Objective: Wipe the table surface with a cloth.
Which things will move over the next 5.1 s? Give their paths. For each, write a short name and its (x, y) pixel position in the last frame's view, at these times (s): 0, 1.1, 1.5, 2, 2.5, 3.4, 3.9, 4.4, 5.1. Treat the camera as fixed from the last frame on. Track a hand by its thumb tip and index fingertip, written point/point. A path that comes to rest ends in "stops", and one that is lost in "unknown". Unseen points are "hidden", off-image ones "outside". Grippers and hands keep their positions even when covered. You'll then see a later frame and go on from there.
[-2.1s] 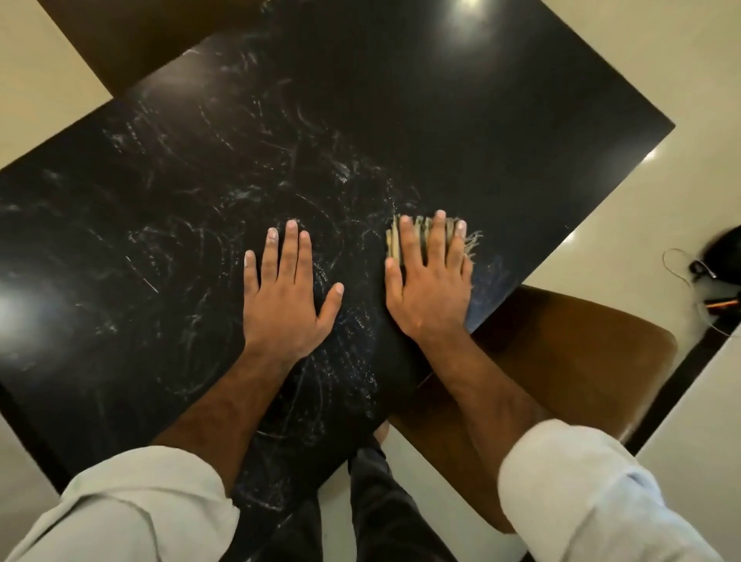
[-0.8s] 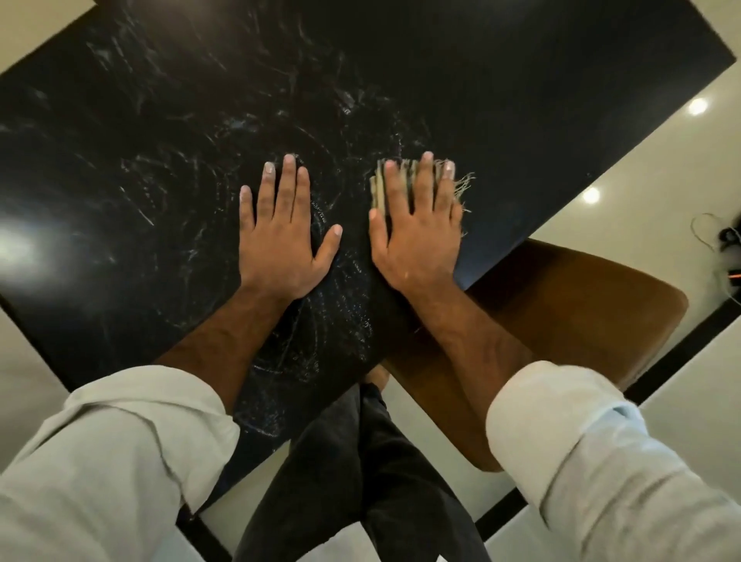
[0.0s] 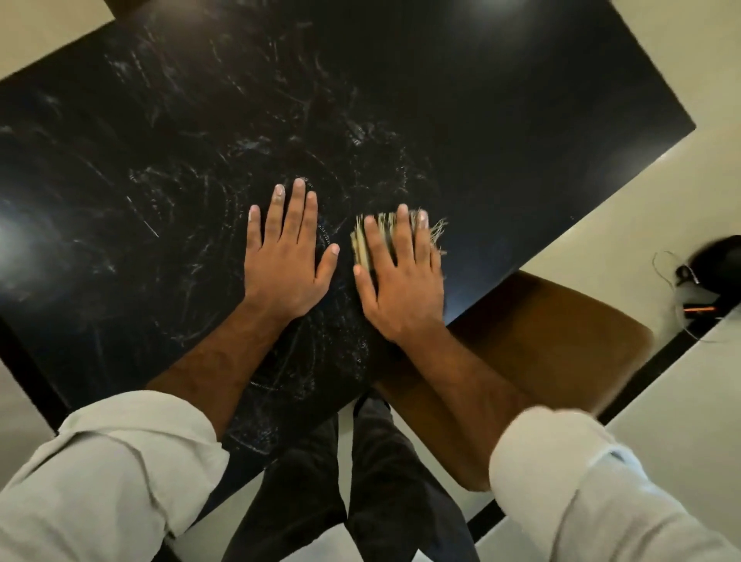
striped beige cloth with frayed edges: (396, 247) (446, 178) (480, 260) (443, 240) (365, 182) (383, 119) (423, 186) (364, 259) (372, 287)
left hand: (330, 244)/(303, 190) (326, 243)/(303, 191) (328, 243)/(304, 190) (335, 236)/(308, 183) (332, 231)/(306, 179) (275, 212)/(246, 162) (268, 215)/(245, 162) (266, 262)/(234, 211) (260, 301)/(222, 253)
right hand: (362, 264)/(379, 216) (411, 187)/(436, 151) (449, 267)/(479, 232) (410, 254)/(435, 209) (334, 198)/(346, 151) (351, 125)/(376, 88) (394, 184)/(428, 153) (333, 282)/(343, 231) (341, 308)/(350, 257)

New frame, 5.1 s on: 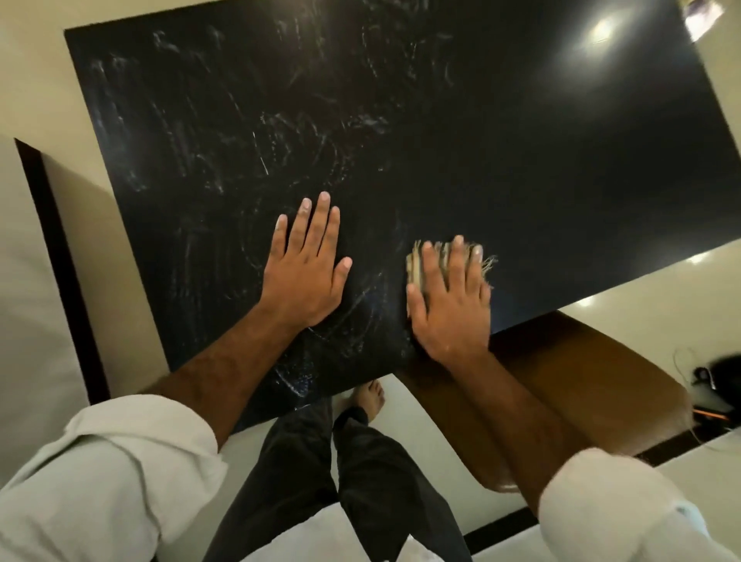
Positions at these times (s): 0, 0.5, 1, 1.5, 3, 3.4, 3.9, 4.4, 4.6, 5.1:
striped beige cloth with frayed edges: (447, 275) (425, 311) (404, 333) (385, 304) (414, 220) (364, 179) (389, 118) (440, 88) (396, 126) (408, 56)
left hand: (344, 256)/(327, 204) (346, 275)/(332, 227) (343, 278)/(334, 229) (342, 278)/(333, 230) (314, 210)/(299, 162) (313, 209)/(301, 161) (336, 130)/(324, 86) stops
right hand: (413, 285)/(434, 243) (391, 325)/(407, 280) (371, 349)/(385, 301) (351, 322)/(365, 275) (384, 232)/(403, 192) (335, 196)/(348, 153) (361, 127)/(378, 90) (410, 90)/(439, 65) (367, 137)/(386, 97) (378, 61)/(399, 26)

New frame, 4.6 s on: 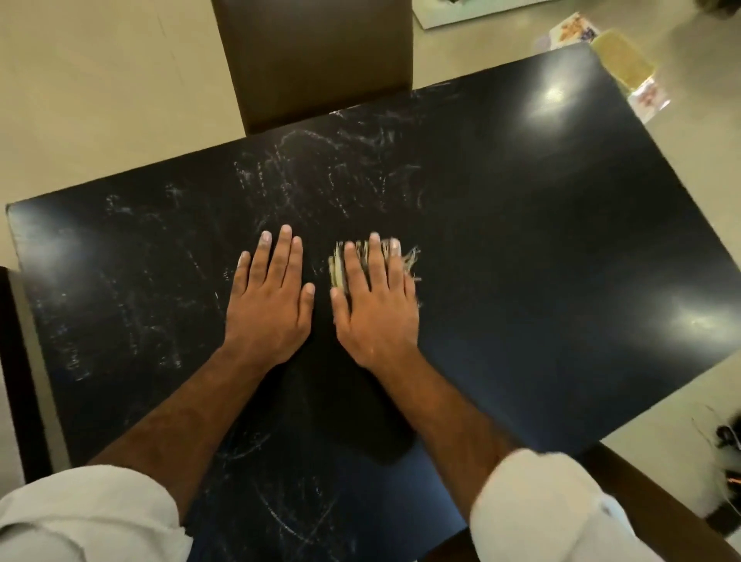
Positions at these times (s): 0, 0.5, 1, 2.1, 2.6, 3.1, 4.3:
striped beige cloth with frayed edges: (370, 272) (376, 196) (366, 248) (268, 293) (284, 361) (303, 385) (341, 532)
left hand: (307, 282)/(291, 236) (306, 281)/(289, 235) (348, 276)/(331, 223) (295, 304)/(276, 257) (313, 378)/(296, 324) (330, 405)/(316, 348) (377, 549)/(352, 485)
right hand: (339, 288)/(357, 242) (345, 205)/(364, 167) (437, 248)/(438, 218) (401, 259)/(409, 217) (397, 276)/(408, 237) (371, 355)/(379, 309) (387, 456)/(391, 403)

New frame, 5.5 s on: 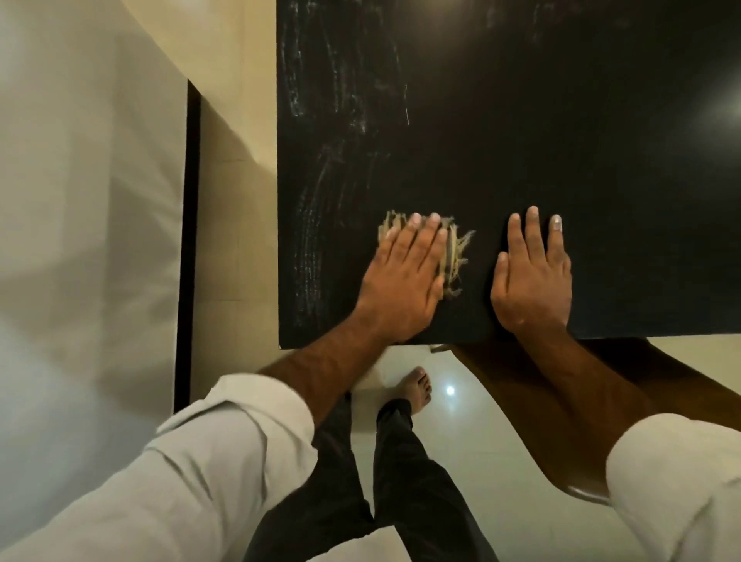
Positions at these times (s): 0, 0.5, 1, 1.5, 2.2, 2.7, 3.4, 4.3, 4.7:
striped beige cloth with frayed edges: (418, 255) (402, 273) (396, 159) (433, 107) (401, 122) (448, 103) (380, 214) (308, 305) (336, 290)
left hand: (443, 278)/(438, 226) (364, 207)/(361, 165) (336, 188)/(337, 144) (332, 161)/(330, 114) (329, 163)/(328, 118) (331, 158)/(330, 113) (329, 164)/(325, 117) (332, 315)/(322, 265) (361, 302)/(352, 251)
right hand: (504, 253)/(524, 216) (370, 296)/(402, 253) (359, 180)/(382, 142) (394, 124)/(422, 92) (366, 144)/(389, 105) (404, 119)/(434, 88) (345, 239)/(364, 196) (402, 243)/(420, 209) (397, 248)/(413, 208)

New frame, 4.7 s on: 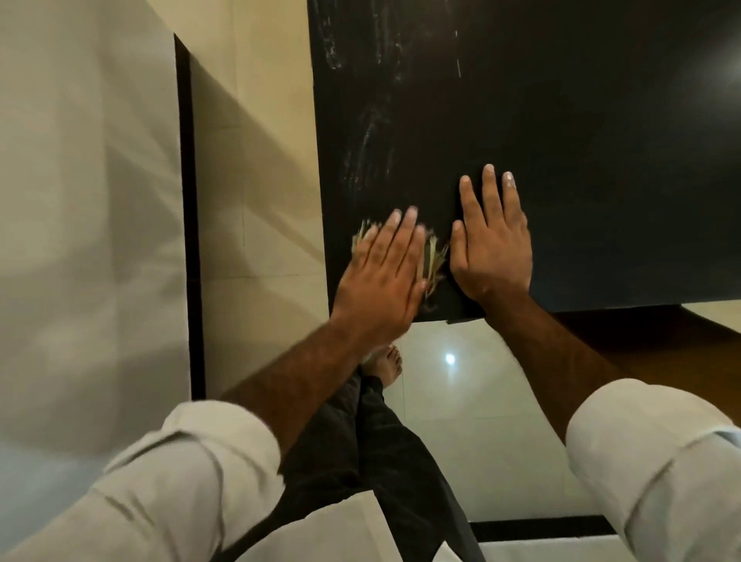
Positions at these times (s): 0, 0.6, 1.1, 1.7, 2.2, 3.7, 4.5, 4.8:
striped beige cloth with frayed edges: (395, 264) (401, 235) (391, 101) (411, 59) (372, 87) (588, 53) outside outside
left hand: (423, 276)/(411, 221) (431, 246)/(421, 191) (422, 103)/(405, 50) (435, 69)/(438, 18) (392, 102)/(408, 54) outside outside outside
right hand: (458, 217)/(475, 173) (464, 220)/(476, 178) (463, 217)/(480, 175) (471, 209)/(508, 170) (471, 208)/(509, 171) (554, 35)/(607, 27) outside outside

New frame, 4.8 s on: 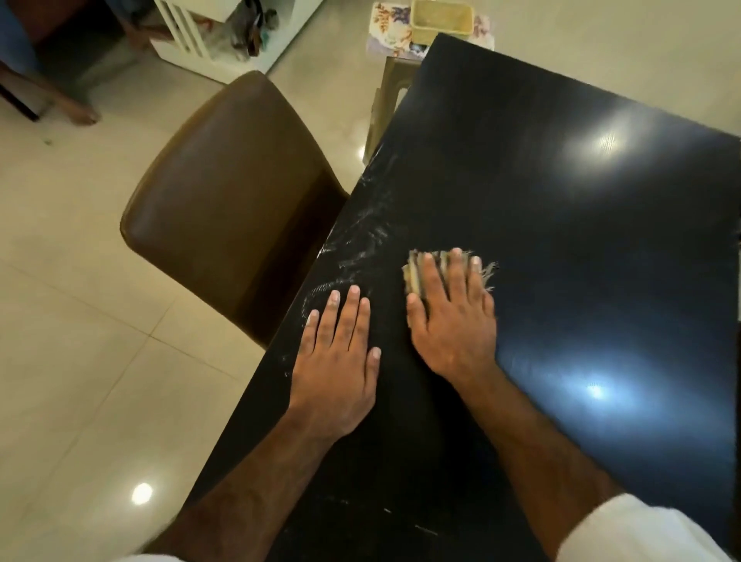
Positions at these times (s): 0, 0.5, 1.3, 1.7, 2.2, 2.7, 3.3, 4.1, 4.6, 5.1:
striped beige cloth with frayed edges: (447, 282) (409, 231) (420, 151) (386, 202) (388, 252) (368, 311) (377, 317) (289, 363) (313, 342) (298, 422)
left hand: (376, 347)/(360, 299) (376, 343)/(362, 295) (375, 339)/(360, 300) (373, 338)/(358, 291) (364, 357)/(335, 306) (343, 378)/(293, 328) (345, 392)/(283, 337) (344, 402)/(265, 337) (356, 359)/(313, 311) (330, 443)/(297, 387)
right hand: (417, 296)/(433, 255) (381, 245)/(399, 208) (390, 154)/(408, 127) (362, 211)/(372, 171) (366, 270)/(364, 228) (348, 334)/(345, 286) (357, 339)/(355, 291) (263, 379)/(264, 336) (435, 391)/(437, 348) (461, 394)/(460, 351)

